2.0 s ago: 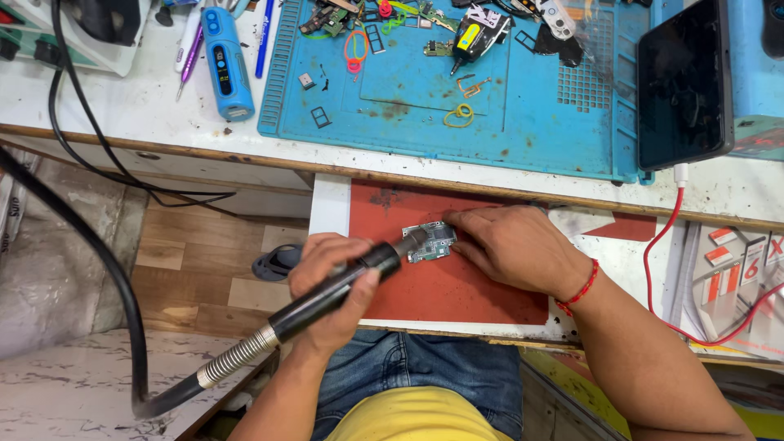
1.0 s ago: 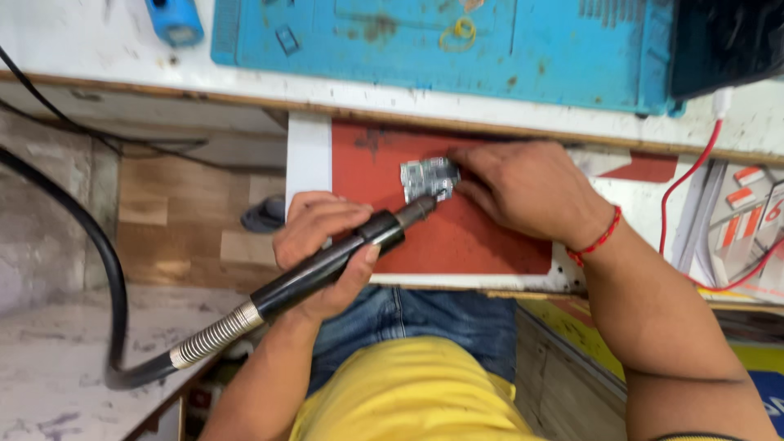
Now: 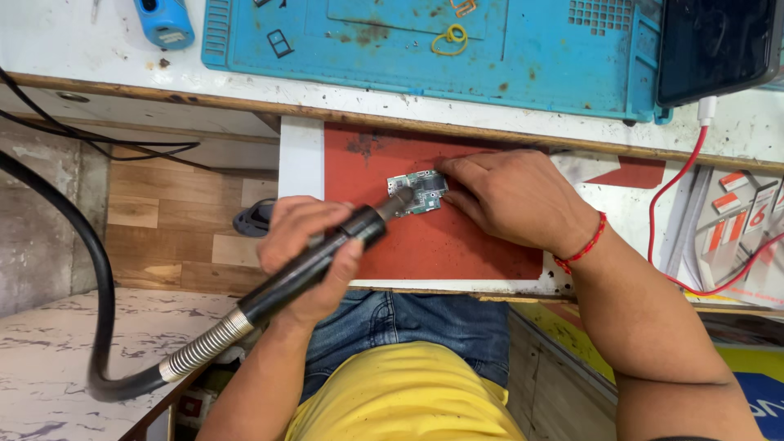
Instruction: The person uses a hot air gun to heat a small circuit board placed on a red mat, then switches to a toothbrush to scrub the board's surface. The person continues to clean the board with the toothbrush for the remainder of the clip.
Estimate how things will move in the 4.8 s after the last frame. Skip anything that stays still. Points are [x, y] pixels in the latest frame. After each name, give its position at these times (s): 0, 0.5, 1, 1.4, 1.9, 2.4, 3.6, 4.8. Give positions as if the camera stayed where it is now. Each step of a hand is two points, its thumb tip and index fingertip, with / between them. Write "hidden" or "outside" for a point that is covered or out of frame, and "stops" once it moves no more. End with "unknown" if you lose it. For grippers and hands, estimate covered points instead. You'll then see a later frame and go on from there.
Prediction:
black hot air gun: [304, 271] [293, 267] [283, 264] [288, 267] [287, 261] [284, 260] [296, 265] [304, 276]
left hand: [362, 237]/[348, 215] [357, 234]/[341, 207] [338, 228]/[325, 203] [341, 238]/[328, 215] [336, 221]/[323, 199] [333, 226]/[321, 200] [358, 244]/[347, 215] [363, 256]/[353, 224]

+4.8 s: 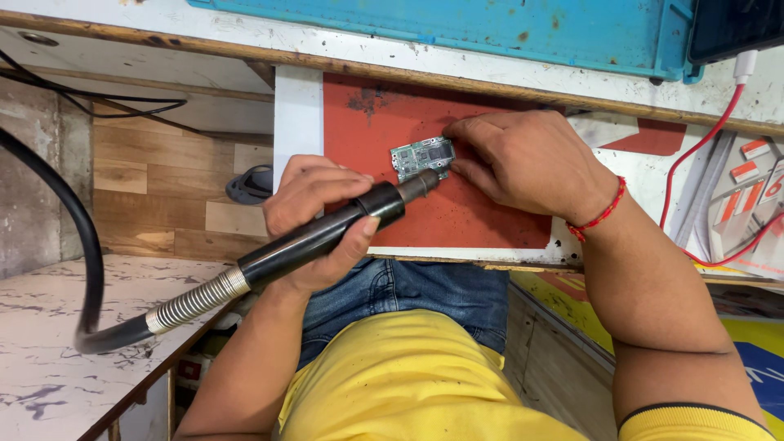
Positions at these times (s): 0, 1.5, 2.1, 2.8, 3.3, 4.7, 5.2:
black hot air gun: [311, 240] [288, 229] [278, 229] [281, 223] [286, 237] [274, 224] [282, 235]
left hand: [374, 219]/[363, 186] [350, 194]/[336, 166] [343, 199]/[327, 168] [348, 207]/[338, 175] [358, 227]/[353, 194] [338, 200]/[328, 176] [342, 212]/[334, 183]
right hand: [459, 165]/[452, 132] [470, 163]/[454, 126] [453, 177]/[454, 139] [449, 183]/[451, 139] [448, 181]/[448, 142] [464, 167]/[462, 131] [464, 168]/[462, 133]

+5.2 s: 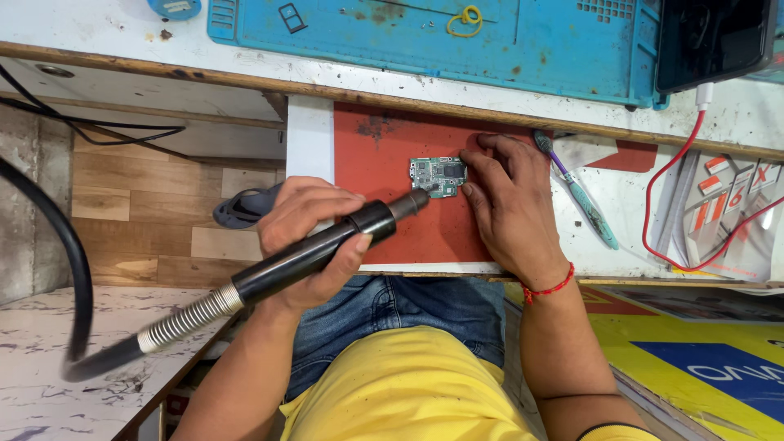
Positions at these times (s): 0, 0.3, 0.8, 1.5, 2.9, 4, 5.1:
black hot air gun: [305, 256] [302, 252] [305, 251] [316, 255] [312, 255] [330, 263] [306, 258]
small green circuit board: [437, 176] [436, 178] [431, 182] [426, 198] [433, 183] stops
left hand: [364, 232]/[353, 204] [360, 228]/[346, 201] [365, 228]/[351, 199] [378, 238]/[365, 206] [376, 238]/[366, 210] [391, 255]/[383, 219] [368, 238]/[354, 202]
right hand: [468, 186]/[466, 154] [467, 187]/[463, 155] [462, 191]/[456, 158] [458, 201]/[447, 170] [462, 190]/[459, 158] [463, 192]/[461, 160] [467, 193]/[469, 159]

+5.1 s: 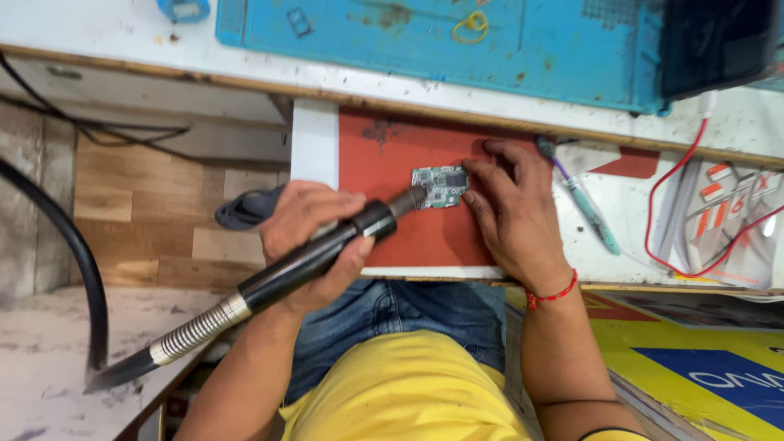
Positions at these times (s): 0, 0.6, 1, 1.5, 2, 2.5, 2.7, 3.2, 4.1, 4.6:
black hot air gun: [309, 261] [298, 264] [322, 262] [335, 252] [335, 258] [312, 258] [308, 267] [301, 261] [69, 27] hidden
small green circuit board: [439, 186] [437, 185] [444, 182] [445, 178] [445, 171] [436, 172] [433, 173] [429, 170] [417, 188] [417, 188]
left hand: [370, 241]/[357, 206] [363, 227]/[349, 204] [366, 227]/[353, 202] [371, 233]/[360, 205] [369, 234]/[354, 202] [355, 213]/[335, 188] [356, 222]/[339, 197] [357, 214]/[337, 189] [54, 111]/[86, 83] unknown
right hand: [468, 197]/[470, 164] [463, 205]/[454, 159] [460, 203]/[437, 156] [459, 206]/[448, 156] [469, 197]/[452, 143] [463, 184]/[450, 149] [463, 183]/[449, 148] [462, 182]/[447, 148] [474, 210]/[529, 160] [484, 203]/[503, 173]

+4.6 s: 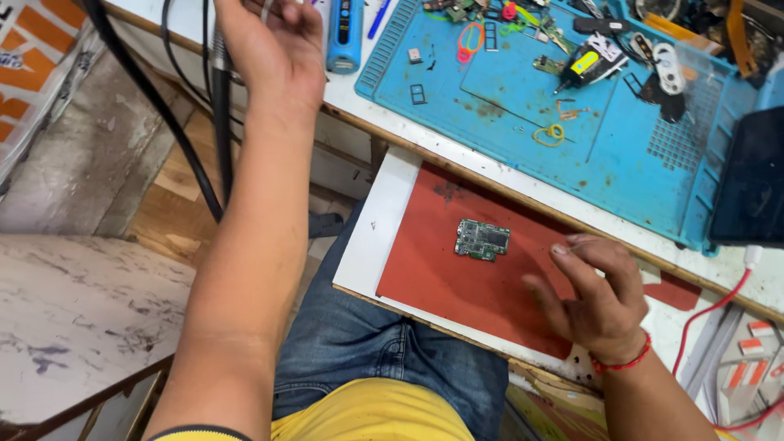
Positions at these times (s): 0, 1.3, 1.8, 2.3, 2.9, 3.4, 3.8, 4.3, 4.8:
purple and teal toothbrush: hidden [526, 264] [498, 282] [497, 282] [527, 261] [506, 269] [529, 256] [518, 264] [490, 273]
right hand: [531, 271]/[558, 249] [532, 317]/[521, 264] [521, 315]/[510, 266] [518, 315]/[505, 265] [530, 301]/[518, 258] [532, 304]/[517, 257] [528, 304]/[515, 257] [527, 303]/[517, 255] [529, 311]/[511, 260]

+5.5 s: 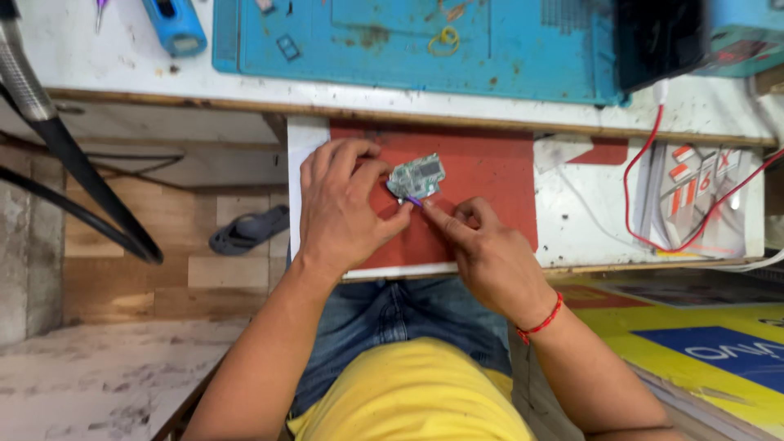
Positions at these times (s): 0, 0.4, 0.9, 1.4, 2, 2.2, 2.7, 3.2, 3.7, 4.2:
purple and teal toothbrush: [428, 209] [453, 186] [434, 201] [431, 211] [450, 192] [446, 209] [452, 194] [459, 185] [461, 184] [454, 180]

